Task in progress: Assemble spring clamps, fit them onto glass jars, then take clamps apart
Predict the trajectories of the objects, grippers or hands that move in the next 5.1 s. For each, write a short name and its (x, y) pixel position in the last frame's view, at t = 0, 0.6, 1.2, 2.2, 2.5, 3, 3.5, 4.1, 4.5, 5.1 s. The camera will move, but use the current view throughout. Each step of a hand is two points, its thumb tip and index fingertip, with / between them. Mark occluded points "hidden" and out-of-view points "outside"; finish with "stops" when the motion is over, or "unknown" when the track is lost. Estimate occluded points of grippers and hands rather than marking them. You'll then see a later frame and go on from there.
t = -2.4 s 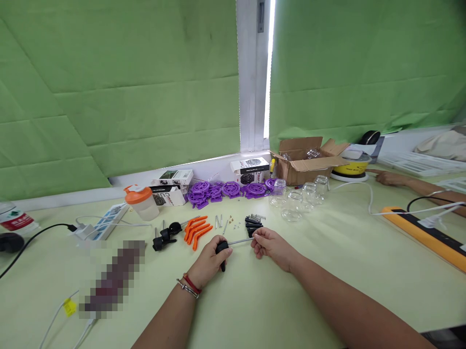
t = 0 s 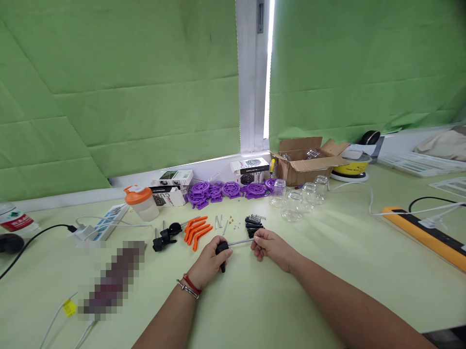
black clamp base with metal rod: (224, 249) (224, 249) (224, 249) (224, 249) (224, 249) (194, 248) (151, 280) (146, 274) stops
black clamp base with metal rod: (158, 243) (158, 243) (158, 243) (158, 243) (158, 243) (158, 243) (158, 243) (160, 241) (156, 242) (222, 250)
left hand: (233, 249)/(229, 246) (231, 250)/(229, 246) (232, 249)/(229, 246) (232, 249)/(229, 246) (231, 249)/(229, 246) (202, 247)/(200, 247) (159, 272)/(151, 290) (163, 248)/(160, 237) (163, 247)/(159, 244) (227, 262)/(228, 242)
right hand: (253, 237)/(256, 242) (253, 237)/(255, 242) (253, 236)/(255, 243) (253, 236)/(255, 243) (253, 236)/(255, 243) (255, 235)/(255, 243) (255, 236)/(255, 246) (255, 236)/(255, 247) (254, 237)/(255, 247) (241, 217)/(237, 220)

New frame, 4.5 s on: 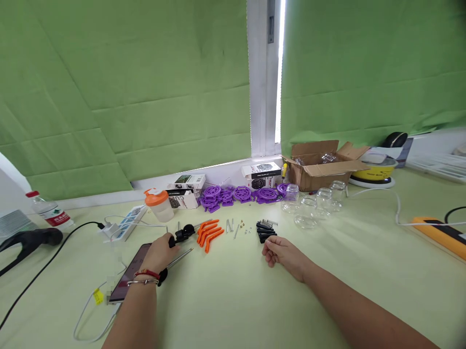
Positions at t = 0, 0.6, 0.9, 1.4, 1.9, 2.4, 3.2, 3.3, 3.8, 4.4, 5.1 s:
black clamp base with metal rod: (172, 241) (233, 252) (225, 250) (221, 249) (229, 253) (235, 253) stops
left hand: (178, 246)/(174, 243) (238, 264)/(239, 245) (230, 246)/(231, 247) (231, 248)/(225, 246) (236, 251)/(234, 248) (239, 254)/(239, 250) stops
right hand: (266, 242)/(267, 252) (252, 221)/(248, 224) (245, 223)/(242, 223) (244, 220)/(243, 224) (268, 249)/(270, 249) (266, 246)/(268, 246) (266, 245)/(268, 248) (266, 245)/(268, 248) (266, 245)/(269, 250) (266, 243)/(270, 254) (266, 242)/(270, 256)

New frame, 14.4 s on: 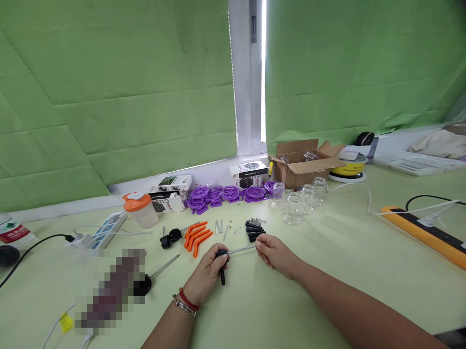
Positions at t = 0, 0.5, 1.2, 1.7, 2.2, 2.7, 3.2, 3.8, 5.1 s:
right hand: (256, 242)/(260, 250) (258, 246)/(260, 252) (257, 243)/(263, 258) (257, 241)/(262, 259) (257, 243)/(258, 245) (256, 242)/(261, 254) (256, 241)/(261, 255) (255, 246)/(257, 248) (257, 245)/(259, 250)

